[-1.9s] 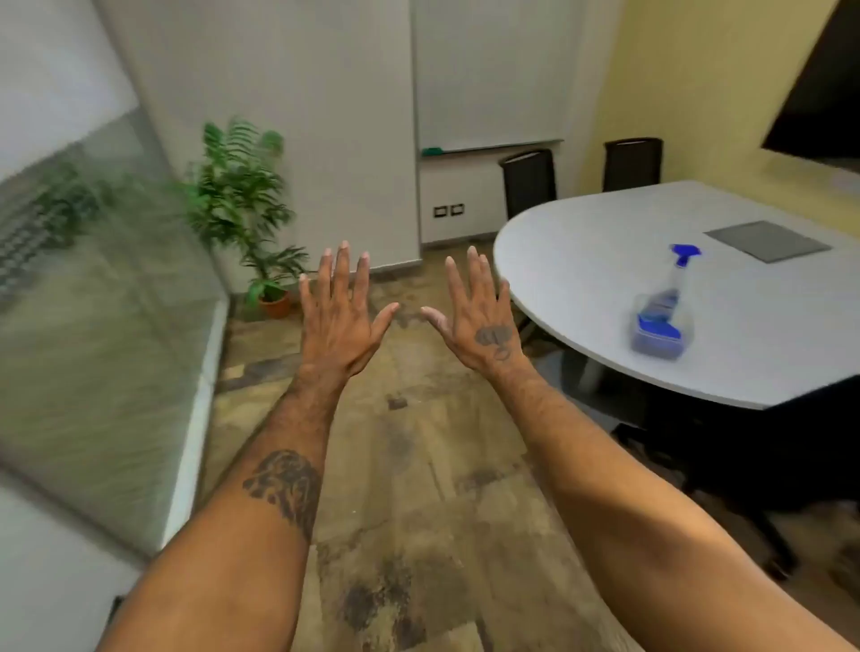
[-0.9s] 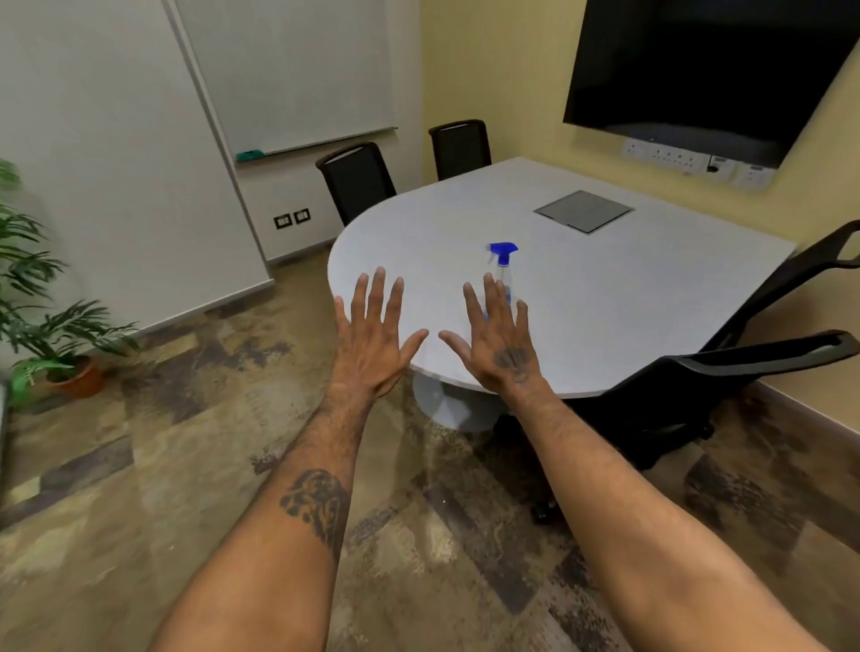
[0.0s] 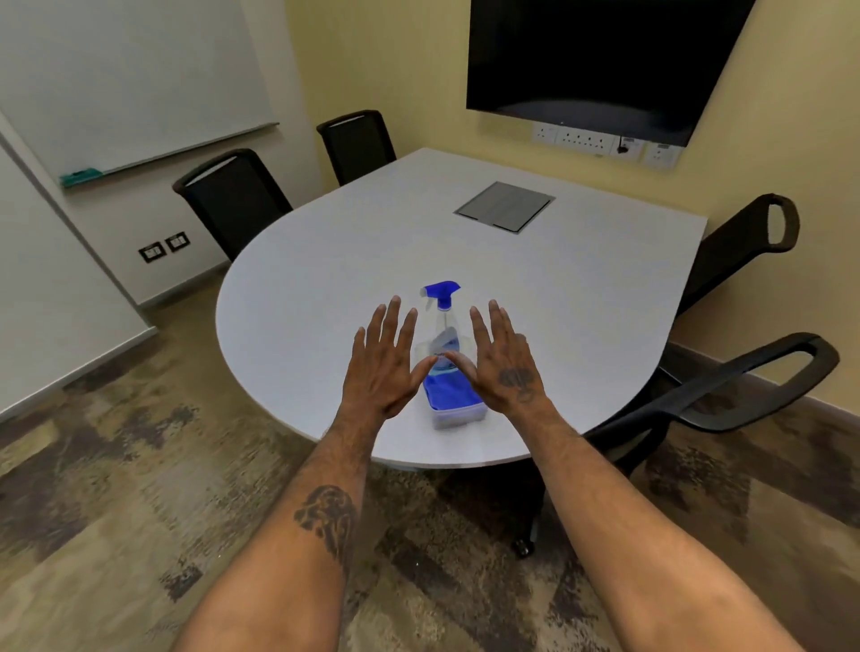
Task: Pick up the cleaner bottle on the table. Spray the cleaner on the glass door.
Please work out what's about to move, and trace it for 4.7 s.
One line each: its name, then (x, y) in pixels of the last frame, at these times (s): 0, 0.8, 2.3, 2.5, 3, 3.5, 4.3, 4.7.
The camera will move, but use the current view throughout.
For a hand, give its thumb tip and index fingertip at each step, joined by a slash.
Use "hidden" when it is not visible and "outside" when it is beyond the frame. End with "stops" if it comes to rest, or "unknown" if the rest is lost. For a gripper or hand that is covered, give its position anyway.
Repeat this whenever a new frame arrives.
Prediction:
clear spray bottle with blue trigger head: (443, 328) (443, 328) (412, 281) (376, 263) (233, 282) outside hidden hidden
left hand: (432, 356)/(407, 307) (443, 349)/(426, 331) (408, 310)/(399, 296) (372, 294)/(362, 277) (244, 323)/(223, 304) (32, 548)/outside unknown
right hand: (450, 352)/(477, 308) (452, 326)/(464, 310) (399, 265)/(407, 258) (362, 244)/(369, 237) (205, 259)/(206, 248) outside unknown

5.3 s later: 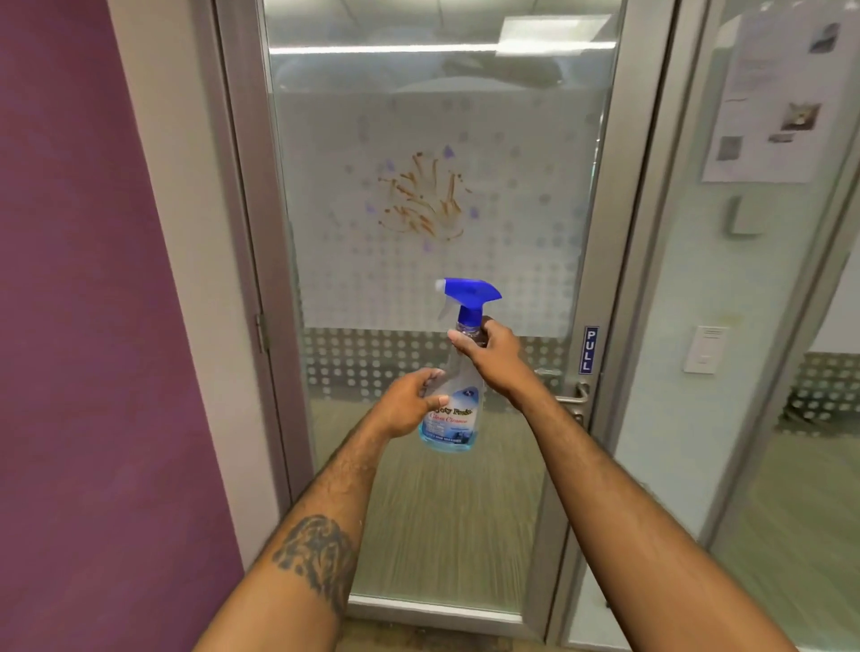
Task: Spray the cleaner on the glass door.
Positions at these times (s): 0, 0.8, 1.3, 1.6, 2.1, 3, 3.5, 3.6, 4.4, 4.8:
clear spray bottle with blue trigger head: (460, 370) (400, 300) (380, 268) (374, 251) (375, 245) (385, 251) (387, 248) (392, 251) (443, 257) (458, 278)
left hand: (444, 401)/(441, 374) (386, 322)/(391, 307) (369, 282)/(380, 273) (352, 217)/(351, 208) (344, 175)/(329, 145) stops
right hand: (450, 332)/(457, 334) (389, 266)/(396, 267) (363, 219)/(369, 209) (359, 199)/(367, 192) (363, 182)/(379, 182) (377, 188)/(382, 199) (381, 186)/(387, 203) (388, 186)/(393, 199) (449, 190)/(453, 200) (472, 210)/(475, 225)

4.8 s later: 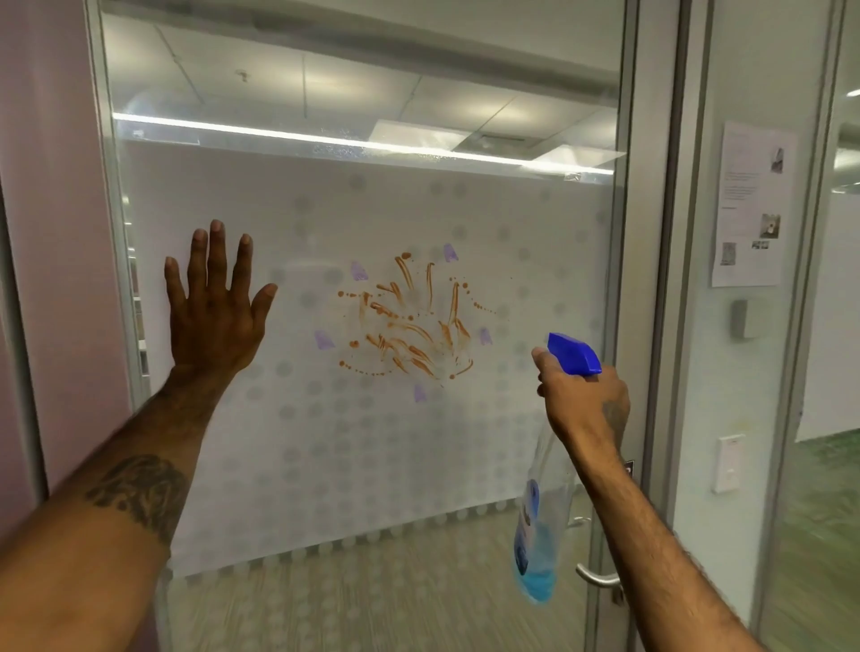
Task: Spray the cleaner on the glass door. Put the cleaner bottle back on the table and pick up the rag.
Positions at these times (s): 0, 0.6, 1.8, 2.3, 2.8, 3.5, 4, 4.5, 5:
clear spray bottle with blue trigger head: (551, 470) (493, 546) (578, 516) outside outside hidden hidden hidden hidden
left hand: (270, 287)/(235, 235) (273, 287)/(239, 233) (468, 396)/(462, 369) outside outside unknown
right hand: (545, 347)/(564, 373) (451, 413)/(468, 449) (550, 400)/(558, 395) outside outside unknown

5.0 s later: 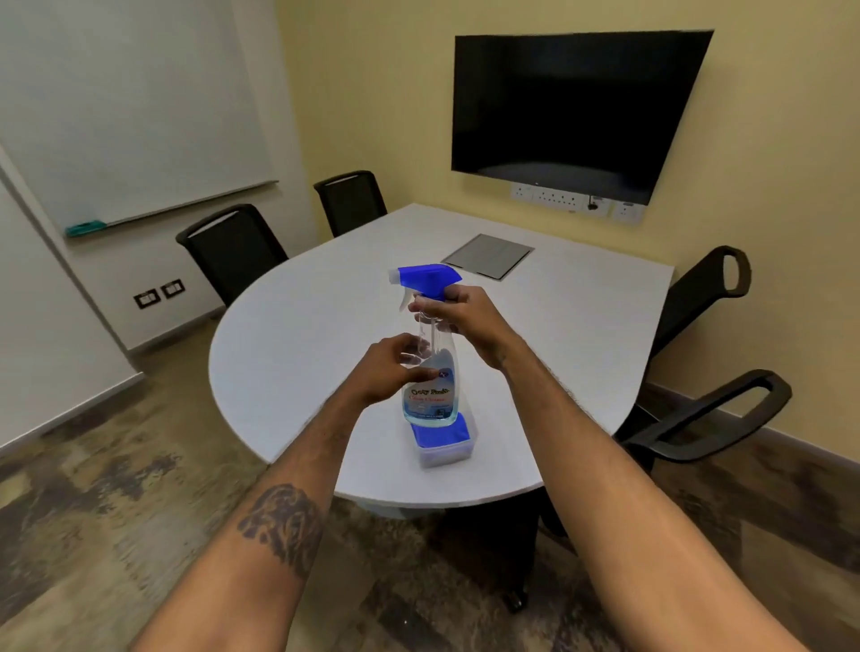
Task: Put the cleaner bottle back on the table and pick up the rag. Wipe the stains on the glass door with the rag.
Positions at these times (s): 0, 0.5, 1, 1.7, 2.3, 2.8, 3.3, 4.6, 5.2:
clear spray bottle with blue trigger head: (431, 350) (475, 328) (496, 347) (491, 368) (492, 372) (495, 371) (495, 371) hidden hidden
blue cloth rag: (441, 433) (441, 433) (441, 433) (446, 442) (446, 425) (436, 377) (419, 358) hidden hidden
left hand: (438, 369)/(428, 350) (473, 351)/(464, 335) (449, 405)/(438, 390) (443, 432)/(433, 421) (451, 415)/(442, 406) (441, 366)/(431, 362) (414, 337)/(410, 333) unknown
right hand: (417, 304)/(422, 301) (467, 294)/(470, 292) (492, 327)/(497, 324) (486, 354)/(494, 345) (489, 360)/(497, 352) (505, 361)/(512, 364) (437, 325)/(427, 339) unknown

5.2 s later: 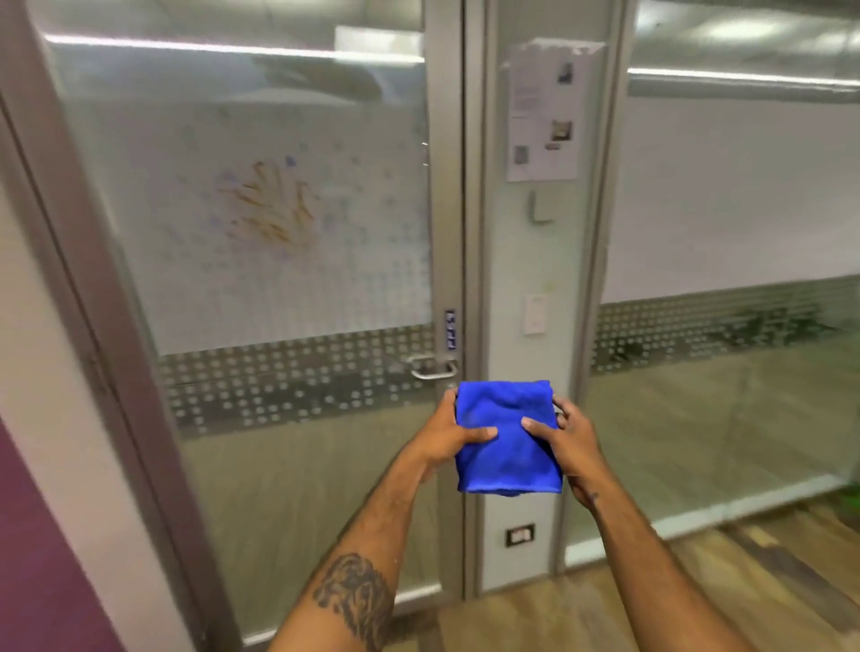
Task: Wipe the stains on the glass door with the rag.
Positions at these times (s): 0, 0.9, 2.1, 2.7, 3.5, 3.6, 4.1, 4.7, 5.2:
blue cloth rag: (507, 437) (324, 347) (318, 284) (338, 269) (276, 285) (256, 287) (233, 264) (249, 260) (295, 249)
left hand: (497, 435)/(476, 397) (311, 341)/(302, 329) (215, 244)/(209, 239) (173, 213)/(155, 186) stops
right hand: (521, 421)/(537, 395) (336, 336)/(337, 323) (300, 289)/(320, 270) (332, 255)/(357, 249) (255, 271)/(287, 265) (227, 287)/(254, 270) (204, 255)/(229, 239) (220, 256)/(244, 237) (268, 232)/(300, 225)

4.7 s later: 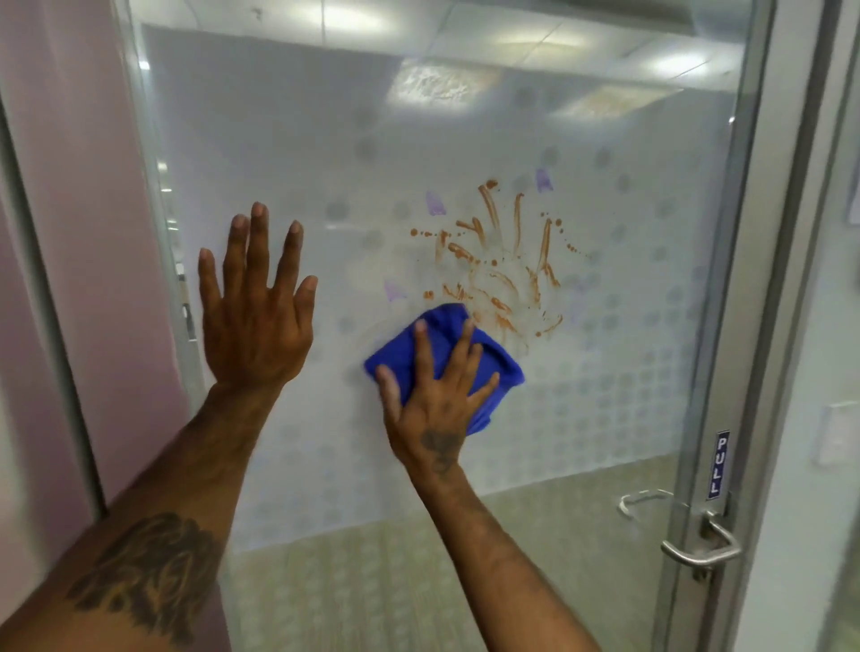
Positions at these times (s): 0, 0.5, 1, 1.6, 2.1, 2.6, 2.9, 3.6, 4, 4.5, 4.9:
blue cloth rag: (443, 367) (530, 343) (613, 364) (633, 351) (590, 282) (574, 219) (584, 220) (536, 217) (438, 225) (401, 284) (404, 308)
left hand: (308, 279)/(280, 220) (304, 279)/(280, 222) (296, 278)/(274, 225) (288, 280)/(266, 228) (300, 278)/(277, 221) (305, 271)/(277, 219) (300, 199)/(267, 137) stops
right hand: (388, 358)/(432, 321) (483, 311)/(529, 295) (591, 340)/(622, 335) (609, 318)/(644, 317) (552, 300)/(574, 266) (533, 236)/(558, 201) (550, 236)/(572, 201) (497, 241)/(510, 203) (401, 249)/(395, 211) (357, 315)/(352, 270) (356, 335)/(360, 288)

